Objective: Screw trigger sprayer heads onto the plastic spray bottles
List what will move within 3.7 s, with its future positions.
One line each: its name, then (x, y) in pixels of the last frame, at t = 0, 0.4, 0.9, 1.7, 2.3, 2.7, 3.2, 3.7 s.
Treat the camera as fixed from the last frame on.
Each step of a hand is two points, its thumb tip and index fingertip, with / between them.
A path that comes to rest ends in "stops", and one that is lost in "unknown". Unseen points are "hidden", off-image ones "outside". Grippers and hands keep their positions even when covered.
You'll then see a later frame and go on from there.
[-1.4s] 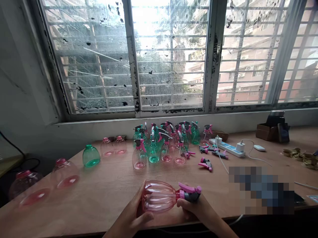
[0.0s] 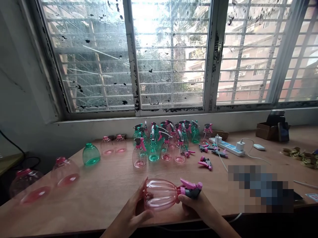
pink ribbed plastic bottle: (161, 194) (160, 196) (160, 195) (163, 195) (163, 197) (156, 203) (157, 201) (158, 198)
pink and black trigger sprayer: (191, 190) (190, 193) (190, 192) (192, 185) (193, 186) (189, 203) (189, 198) (186, 186)
left hand: (152, 210)/(147, 177) (153, 210)/(152, 179) (152, 209)/(148, 178) (151, 208)/(149, 179) (153, 216)/(149, 179) (149, 214)/(147, 176) (153, 223)/(149, 183) (155, 217)/(148, 182)
right hand: (178, 195)/(175, 188) (176, 198)/(176, 201) (178, 197)/(174, 195) (184, 184)/(185, 205) (184, 185)/(187, 203) (181, 207)/(177, 197) (177, 204)/(176, 202) (177, 190)/(175, 181)

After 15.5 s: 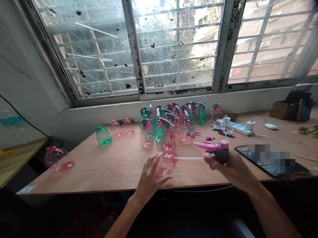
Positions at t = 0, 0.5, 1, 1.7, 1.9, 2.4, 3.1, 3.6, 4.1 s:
pink and black trigger sprayer: (217, 151) (192, 162) (193, 163) (197, 160) stops
left hand: (170, 175)/(162, 154) (162, 169)/(163, 157) (154, 158)/(156, 155) (165, 176)/(159, 152) (165, 175)/(156, 148) (166, 177)/(158, 149) (167, 178)/(158, 149) (166, 177)/(163, 154) (167, 180)/(160, 152)
right hand: (204, 157)/(210, 165) (183, 166)/(184, 169) (182, 173)/(181, 163) (184, 165)/(186, 162) (184, 167)/(184, 163) (184, 166)/(184, 166) (185, 164)/(187, 164) (185, 166)/(185, 161) (186, 163)/(188, 164)

